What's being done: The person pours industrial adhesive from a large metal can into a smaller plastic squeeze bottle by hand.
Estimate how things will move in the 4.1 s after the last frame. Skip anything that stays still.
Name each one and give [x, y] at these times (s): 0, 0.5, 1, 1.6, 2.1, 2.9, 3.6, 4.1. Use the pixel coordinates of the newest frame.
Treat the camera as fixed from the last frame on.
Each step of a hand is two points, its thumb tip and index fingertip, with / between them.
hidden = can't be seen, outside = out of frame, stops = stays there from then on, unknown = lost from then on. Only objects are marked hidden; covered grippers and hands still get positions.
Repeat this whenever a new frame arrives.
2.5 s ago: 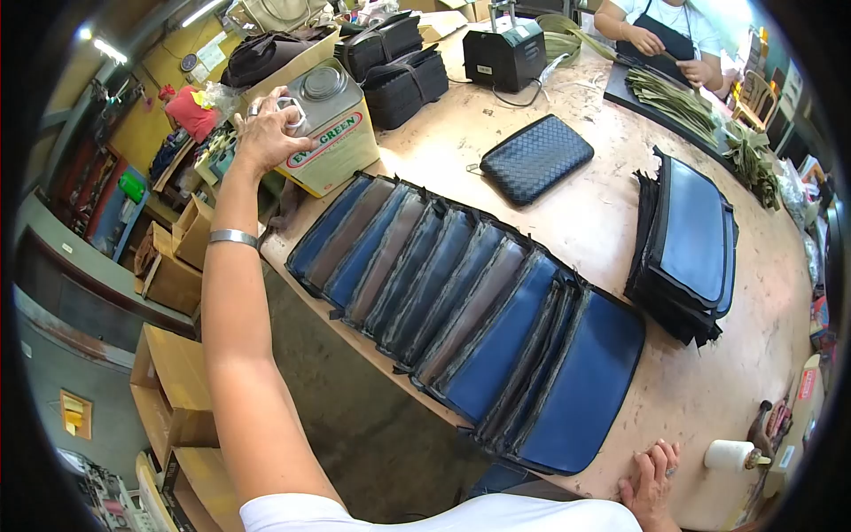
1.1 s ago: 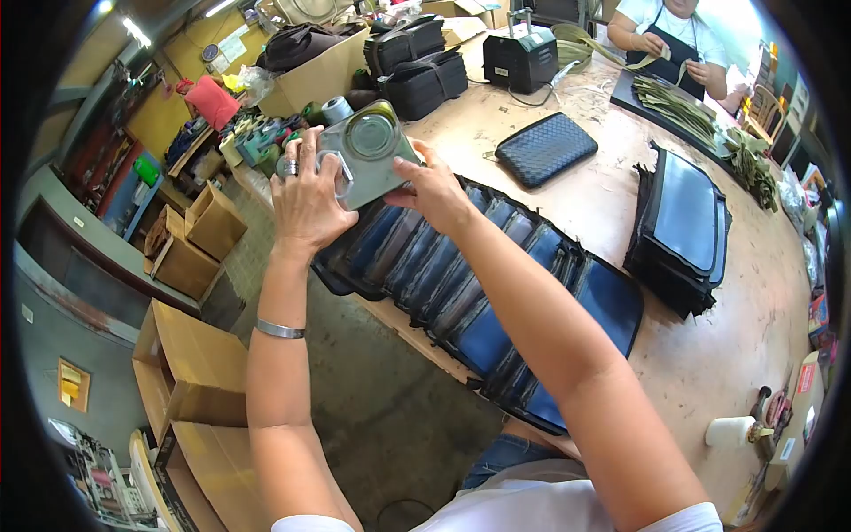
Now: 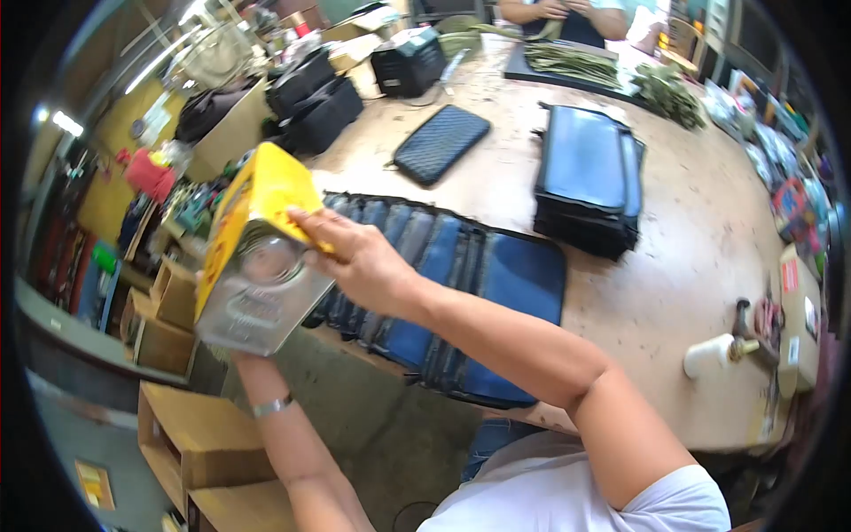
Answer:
large yellow metal adhesive can: [263, 250] [480, 387] [655, 339] [671, 317] [734, 375] [736, 378] [740, 315] [755, 313]
white plastic squeeze bottle: [709, 356] [709, 356] [709, 356] [709, 356] [714, 353] [723, 347] [776, 409] [687, 409]
glue-crusted bottle nozzle cap: [743, 347] [743, 347] [743, 347] [743, 347] [736, 342] [726, 334] hidden [701, 393]
round metal can lid: [267, 255] [431, 328] [699, 242] [697, 246] [742, 324] [744, 328] [755, 251] [792, 264]
left hand: [202, 286]/[224, 258] [390, 374]/[459, 341] [586, 449]/[574, 408] [599, 417]/[612, 385] [736, 360]/[771, 323] [741, 364]/[756, 262] [691, 390]/[701, 309] [703, 410]/[740, 373]
right hand: [309, 255]/[296, 211] [639, 512]/[645, 472] [779, 311]/[757, 271] [654, 473]/[724, 394] [665, 459]/[777, 424] [706, 369]/[729, 332] [763, 408]/[791, 396] [675, 435]/[692, 386]

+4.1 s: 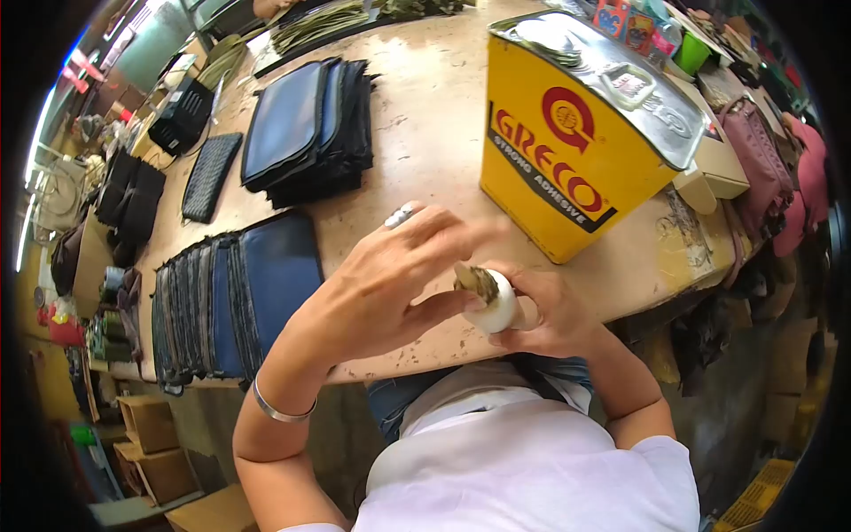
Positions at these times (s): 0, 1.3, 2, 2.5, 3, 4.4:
large yellow metal adhesive can: [582, 140] [582, 140] [582, 140] [582, 140] [568, 139] [565, 135]
white plastic squeeze bottle: [492, 303] [465, 263] [475, 251] [467, 247] stops
glue-crusted bottle nozzle cap: [475, 282] [391, 208] [399, 244] stops
left hand: [473, 306]/[500, 232] [410, 221]/[394, 214] [165, 375]/[157, 377] [144, 361]/[135, 354] [566, 57]/[580, 38] unknown
right hand: [494, 340]/[478, 273] [457, 284]/[474, 229] [464, 281]/[472, 238] [578, 281]/[680, 218] [576, 204]/[674, 146] [576, 204]/[668, 149]

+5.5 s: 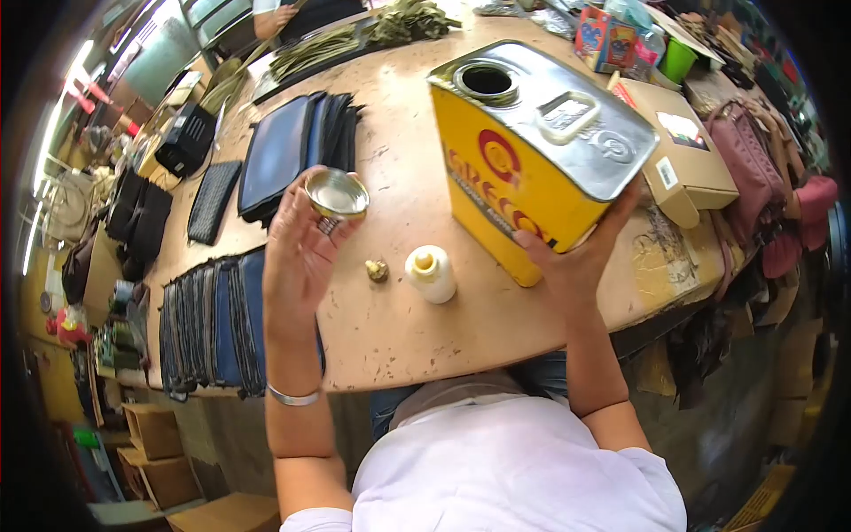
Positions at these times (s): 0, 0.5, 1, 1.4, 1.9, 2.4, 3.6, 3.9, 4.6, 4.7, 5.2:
large yellow metal adhesive can: [535, 160] [542, 159] [545, 157] [547, 158] [547, 159] [546, 160] [548, 161] [543, 159] [538, 159] [539, 162] [618, 231]
round metal can lid: [336, 194] [372, 221] [359, 242] [346, 259] [359, 258] [356, 289] [341, 304] [354, 300] stops
left hand: [297, 195]/[322, 172] [377, 225]/[363, 209] [345, 237]/[338, 217] [330, 234]/[323, 222] [343, 268]/[336, 256] [337, 292]/[326, 274] [357, 347]/[323, 304] [336, 312]/[329, 294] [280, 267]/[275, 240] [327, 285]/[327, 252] [511, 316]/[490, 247]
right hand: [520, 230]/[629, 174] [518, 231]/[630, 170] [525, 228]/[632, 164] [526, 230]/[630, 165] [523, 229]/[630, 166] [523, 230]/[631, 168] [523, 228]/[630, 168] [524, 229]/[631, 165] [526, 230]/[631, 162] [531, 234]/[635, 164] [597, 345]/[666, 284]

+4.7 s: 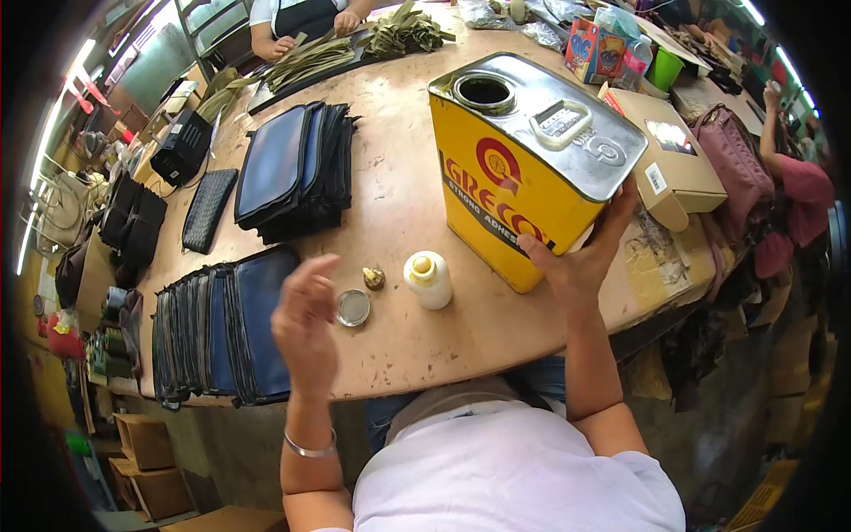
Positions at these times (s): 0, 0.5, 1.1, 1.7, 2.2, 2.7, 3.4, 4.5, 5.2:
large yellow metal adhesive can: [532, 170] [608, 236] [598, 245] [598, 239] [603, 225] hidden hidden hidden hidden
white plastic squeeze bottle: [428, 281] [428, 281] [428, 281] [428, 281] [428, 281] [427, 281] [424, 300] [436, 302] [426, 295]
left hand: [327, 288]/[328, 254] [509, 317]/[487, 249] [536, 321]/[497, 276] [536, 317]/[495, 266] [522, 309]/[495, 260] [445, 302]/[388, 241] [441, 323]/[374, 259] [446, 327]/[392, 263] [444, 317]/[396, 267]
right hand: [527, 236]/[624, 167] [594, 344]/[659, 282] [599, 364]/[624, 303] [612, 362]/[653, 289] unknown

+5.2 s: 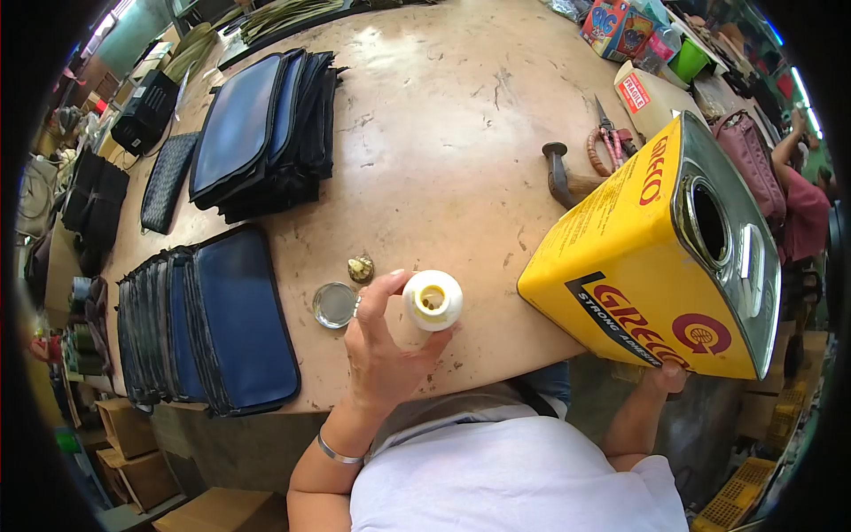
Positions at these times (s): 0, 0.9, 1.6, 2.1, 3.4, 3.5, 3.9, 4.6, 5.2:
large yellow metal adhesive can: hidden hidden [655, 253] [655, 252] [665, 250] [672, 252] [666, 273] [649, 275] [647, 272]
left hand: [452, 325]/[398, 271] [479, 356]/[432, 294] [473, 356]/[435, 298] [437, 342]/[377, 251] [574, 331]/[533, 207] [582, 334]/[543, 213] [576, 360]/[523, 254] [570, 364]/[531, 296] [572, 364]/[532, 298]

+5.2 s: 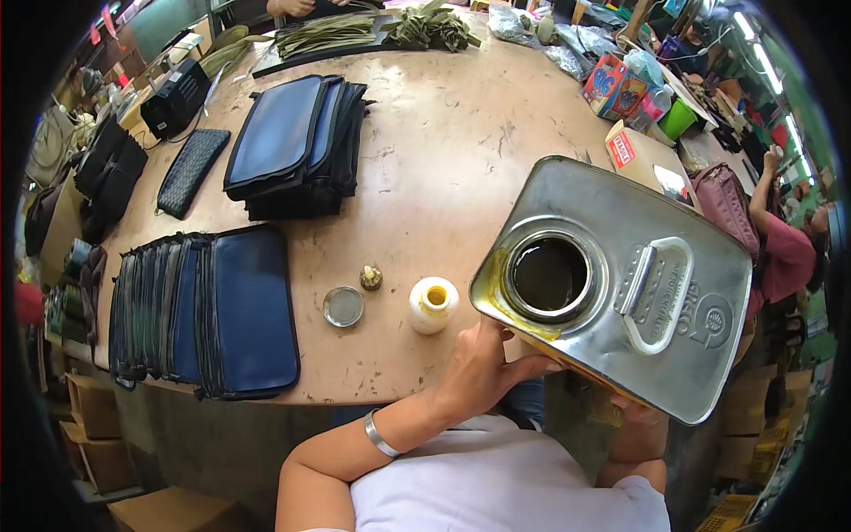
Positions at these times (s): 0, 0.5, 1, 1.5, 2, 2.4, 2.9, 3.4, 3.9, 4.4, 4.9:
large yellow metal adhesive can: [612, 289] [608, 286] [610, 284] [608, 281] [609, 279] [608, 277] [611, 277] [617, 275] [617, 274] [602, 260] hidden
left hand: [550, 364]/[518, 306] [545, 348]/[526, 303] [542, 350]/[522, 303] [540, 348]/[517, 300] [543, 347]/[516, 299] [540, 348]/[513, 300] [545, 349]/[514, 301] [546, 350]/[510, 309] [545, 347]/[514, 300] [521, 349]/[482, 272] [398, 332]/[383, 275]

